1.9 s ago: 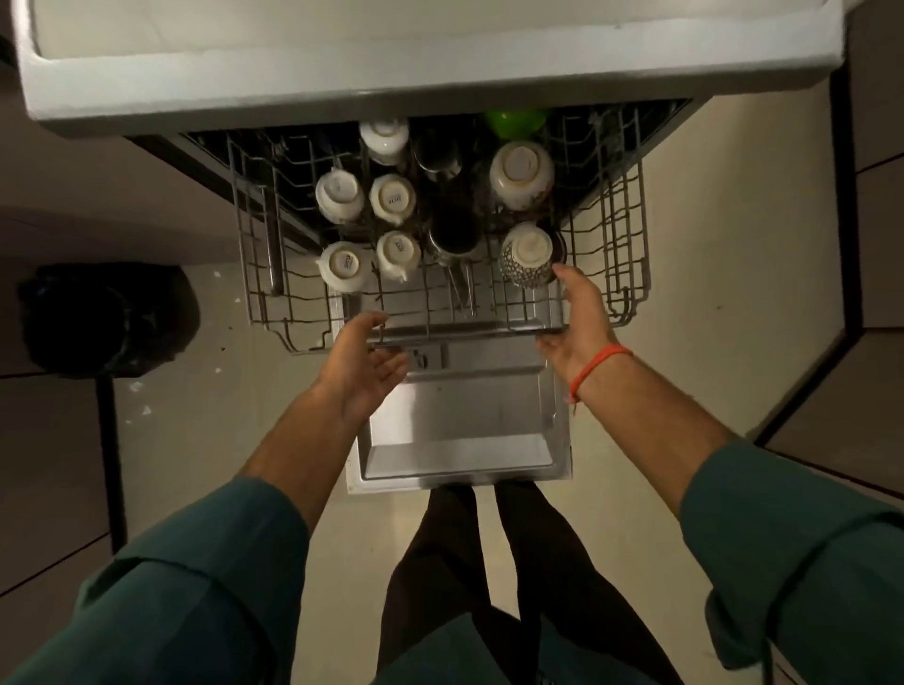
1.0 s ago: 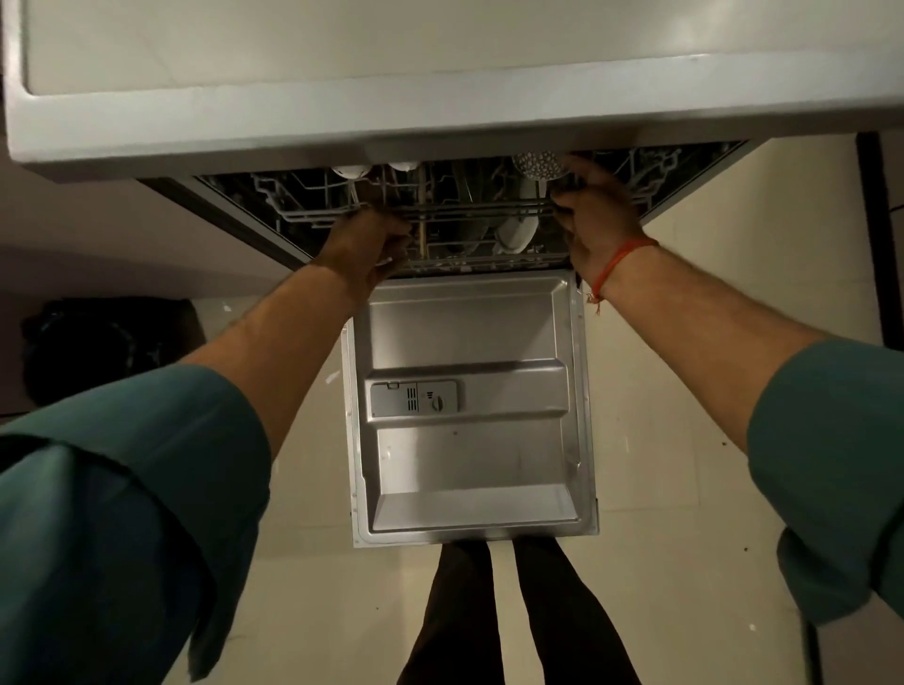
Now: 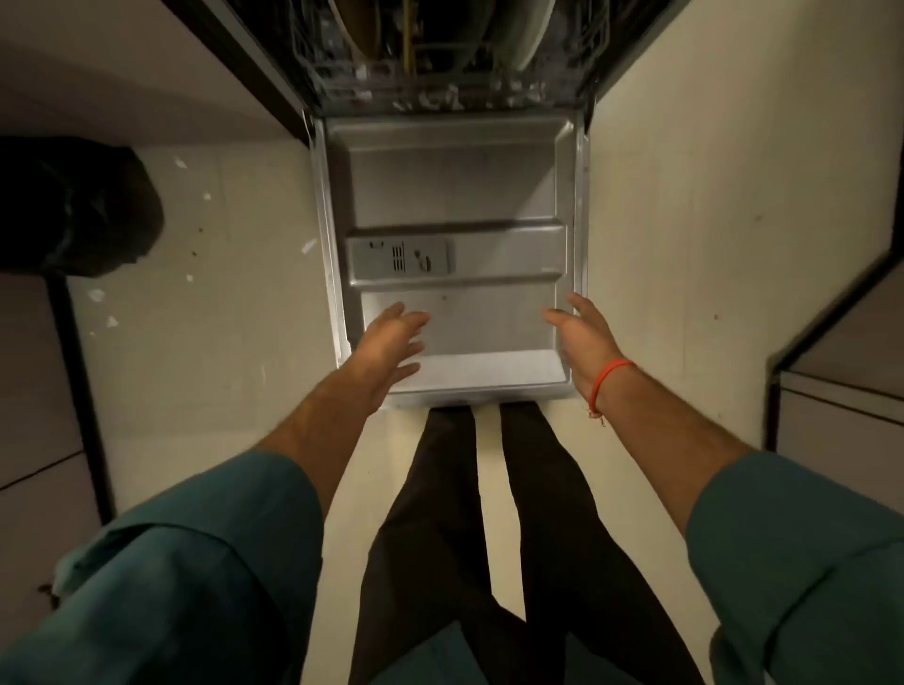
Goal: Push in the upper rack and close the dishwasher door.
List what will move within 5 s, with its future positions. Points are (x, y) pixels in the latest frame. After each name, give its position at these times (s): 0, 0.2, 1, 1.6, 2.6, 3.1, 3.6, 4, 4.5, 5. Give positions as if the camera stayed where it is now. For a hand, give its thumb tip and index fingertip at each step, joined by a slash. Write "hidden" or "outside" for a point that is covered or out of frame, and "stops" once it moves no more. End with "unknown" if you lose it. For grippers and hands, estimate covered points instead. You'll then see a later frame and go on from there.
stainless steel dishwasher door: (455, 257) (455, 257) (455, 257) (455, 257) (459, 273) (474, 239) (483, 155) (482, 50) outside outside
left hand: (428, 317)/(407, 306) (430, 359)/(405, 346) (443, 421)/(445, 420) (385, 413)/(405, 419) (332, 420)/(381, 416) (368, 396)/(374, 382) (439, 248)/(311, 72) (397, 90)/outside outside outside
right hand: (544, 313)/(562, 292) (544, 351)/(559, 330) (532, 397)/(530, 392) (499, 397)/(495, 397) (523, 413)/(508, 414) (604, 358)/(565, 339) (614, 208)/(587, 205) (593, 172)/(632, 109) outside outside

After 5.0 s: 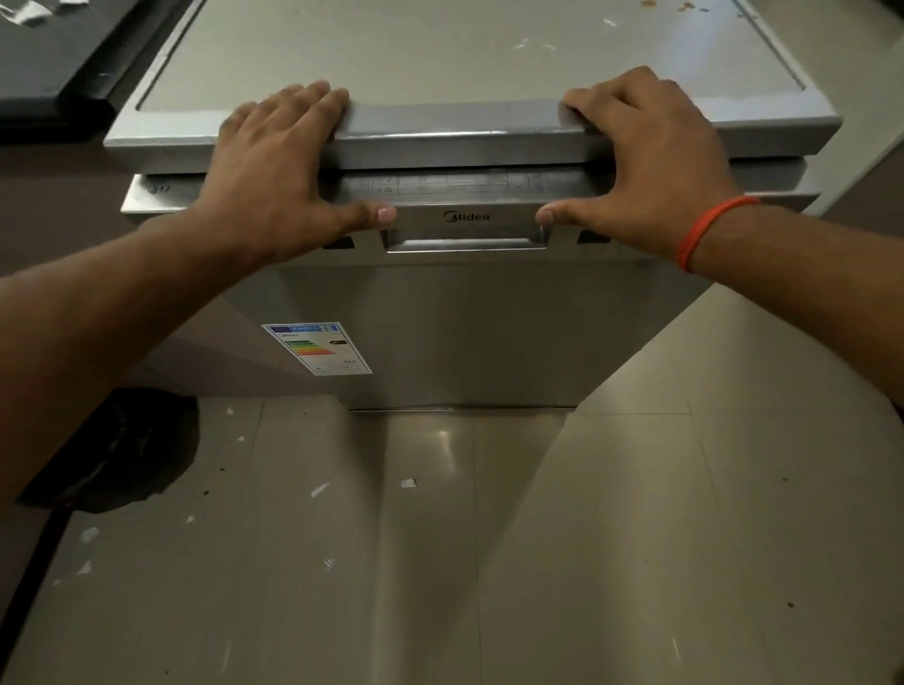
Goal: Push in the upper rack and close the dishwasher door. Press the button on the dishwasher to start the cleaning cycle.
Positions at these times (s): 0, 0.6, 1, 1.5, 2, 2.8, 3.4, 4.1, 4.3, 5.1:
stainless steel dishwasher door: (466, 294) (461, 288) (461, 284) (464, 279) (459, 279) (429, 262) stops
left hand: (399, 210)/(342, 90) (395, 175)/(344, 99) (385, 176)/(349, 97) (384, 170)/(345, 98) (383, 168)/(346, 103) (385, 175)/(338, 100) (382, 168)/(351, 102) outside outside outside
right hand: (536, 215)/(574, 97) (544, 183)/(568, 85) (542, 191)/(554, 83) (544, 189)/(558, 88) (539, 184)/(557, 84) (522, 184)/(577, 91) (495, 132)/(560, 106) outside outside outside

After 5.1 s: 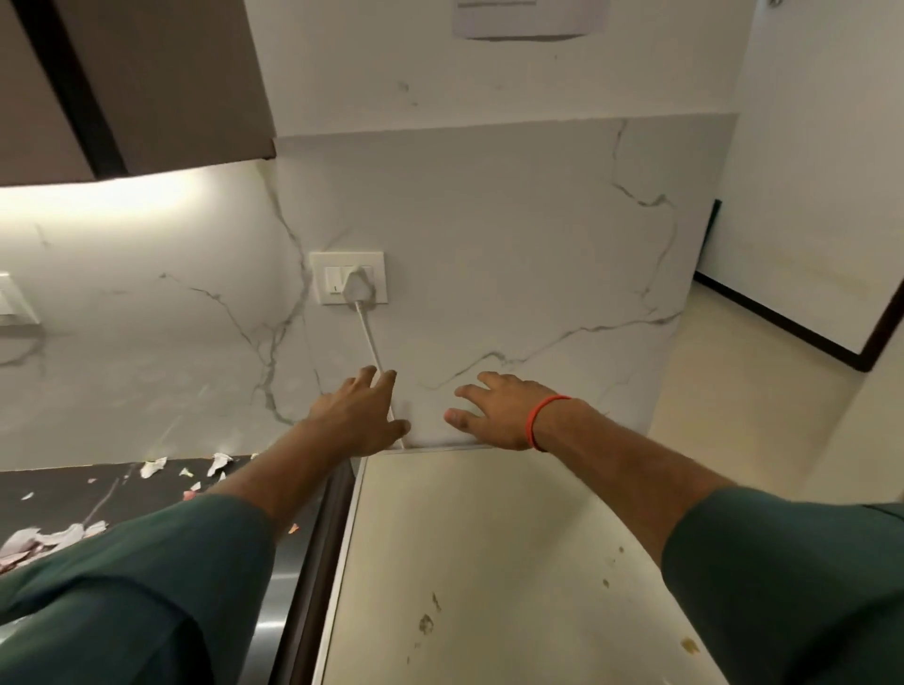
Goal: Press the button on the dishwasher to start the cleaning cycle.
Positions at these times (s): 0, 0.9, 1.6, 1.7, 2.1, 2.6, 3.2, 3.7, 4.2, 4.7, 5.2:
left hand: (410, 420)/(390, 363) (332, 339)/(327, 279) (320, 362)/(324, 301) (324, 371)/(328, 309) (340, 422)/(345, 359) (385, 564)/(376, 471) outside outside outside outside outside
right hand: (449, 410)/(460, 386) (428, 411)/(440, 383) (387, 419)/(401, 386) (376, 429)/(391, 393) (384, 478)/(399, 433) (458, 571)/(466, 494) outside outside outside outside outside

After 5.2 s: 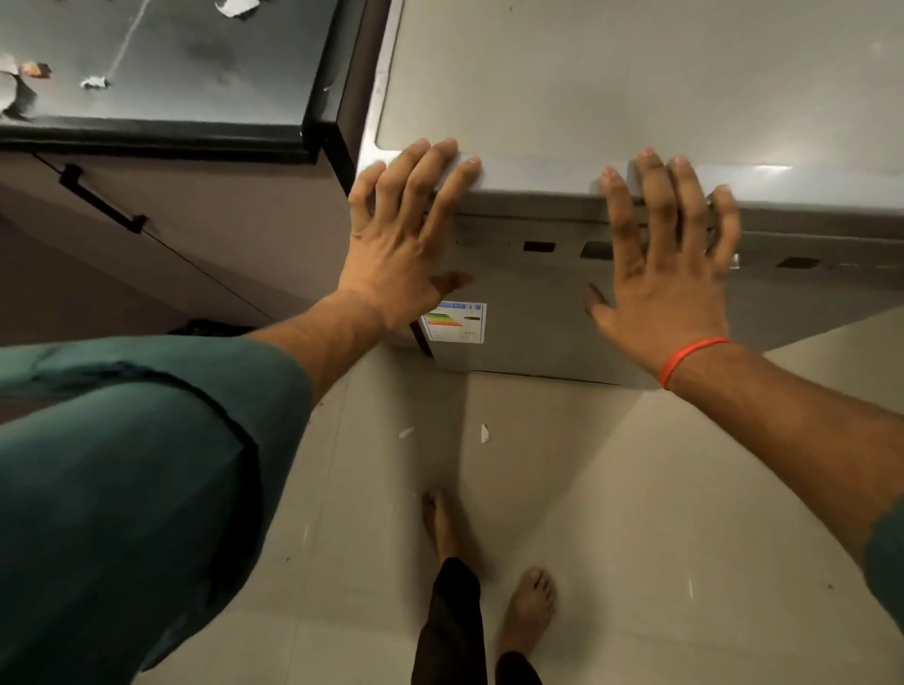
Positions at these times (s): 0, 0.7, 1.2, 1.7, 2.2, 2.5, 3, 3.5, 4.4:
left hand: (466, 279)/(461, 160) (441, 249)/(415, 157) (429, 237)/(424, 162) (429, 238)/(430, 165) (465, 245)/(437, 169) (476, 241)/(435, 169) (472, 237)/(432, 168) (462, 238)/(431, 169) (461, 241)/(437, 171)
right hand: (595, 290)/(624, 165) (582, 264)/(628, 164) (572, 285)/(624, 180) (571, 280)/(627, 181) (572, 279)/(625, 182) (570, 277)/(623, 182) (570, 278)/(623, 183) (569, 275)/(622, 184) (576, 279)/(623, 182)

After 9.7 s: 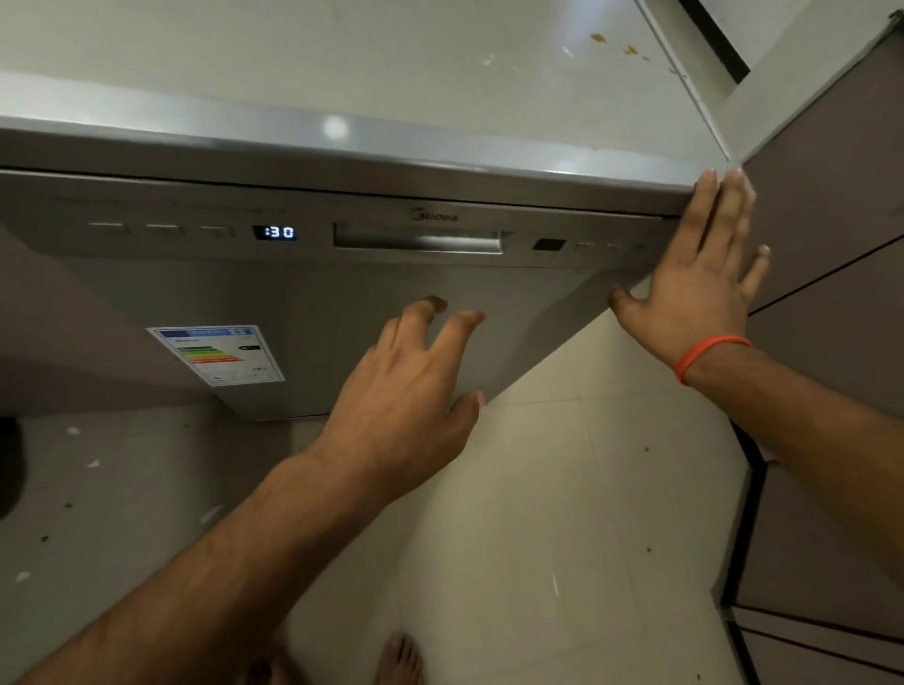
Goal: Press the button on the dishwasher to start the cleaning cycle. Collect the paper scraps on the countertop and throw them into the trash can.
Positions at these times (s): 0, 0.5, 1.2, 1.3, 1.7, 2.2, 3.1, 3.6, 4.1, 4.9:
left hand: (486, 384)/(481, 295) (379, 379)/(359, 276) (184, 82)/outside unknown
right hand: (614, 286)/(716, 173) (506, 303)/(590, 211) (451, 100)/outside outside unknown

